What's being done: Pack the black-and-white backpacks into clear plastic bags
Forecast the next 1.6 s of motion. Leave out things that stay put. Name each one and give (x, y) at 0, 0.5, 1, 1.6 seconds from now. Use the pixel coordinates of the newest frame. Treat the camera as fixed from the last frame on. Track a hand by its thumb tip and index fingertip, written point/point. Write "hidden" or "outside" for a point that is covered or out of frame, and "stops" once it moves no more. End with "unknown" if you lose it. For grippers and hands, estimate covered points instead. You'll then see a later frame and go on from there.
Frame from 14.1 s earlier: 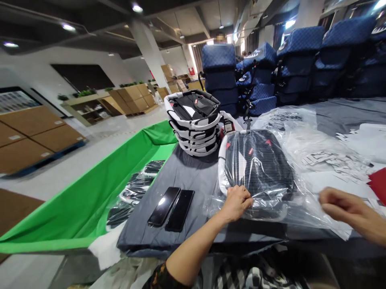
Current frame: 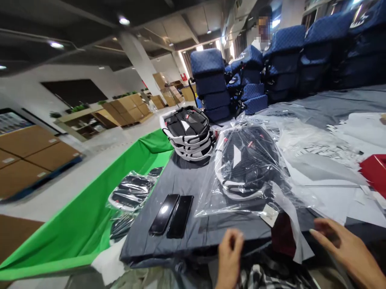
red and white hang tags with paper slip: (283, 227) (287, 234) (292, 239) (300, 238)
left hand: (237, 229)/(236, 234) (278, 212)/(270, 210) (285, 216)/(274, 215) (301, 230)/(300, 239)
right hand: (301, 229)/(306, 219) (298, 223)/(291, 223) (297, 228)/(289, 234) (313, 252)/(299, 235)

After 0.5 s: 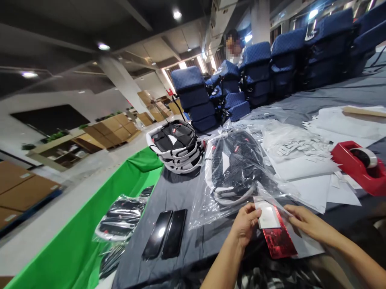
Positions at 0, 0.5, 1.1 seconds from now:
red and white hang tags with paper slip: (277, 231) (283, 235) (291, 233)
left hand: (266, 211)/(260, 211) (273, 213)/(265, 215) (290, 225)/(290, 233)
right hand: (286, 218)/(281, 219) (284, 223)/(280, 231) (303, 244)/(289, 230)

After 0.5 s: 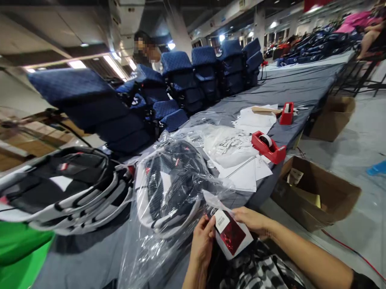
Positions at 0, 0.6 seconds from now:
red and white hang tags with paper slip: (228, 230) (234, 222)
left hand: (216, 215)/(212, 219) (232, 216)/(233, 224)
right hand: (225, 218)/(226, 227) (243, 226)/(232, 221)

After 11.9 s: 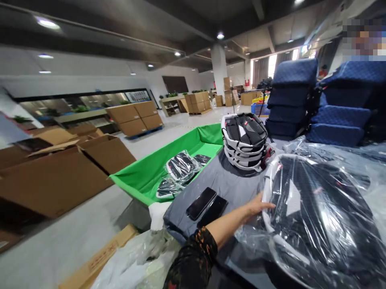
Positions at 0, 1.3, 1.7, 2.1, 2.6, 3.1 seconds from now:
black-and-white backpack: (244, 131) hidden (253, 131) (293, 238) (298, 236) (297, 210)

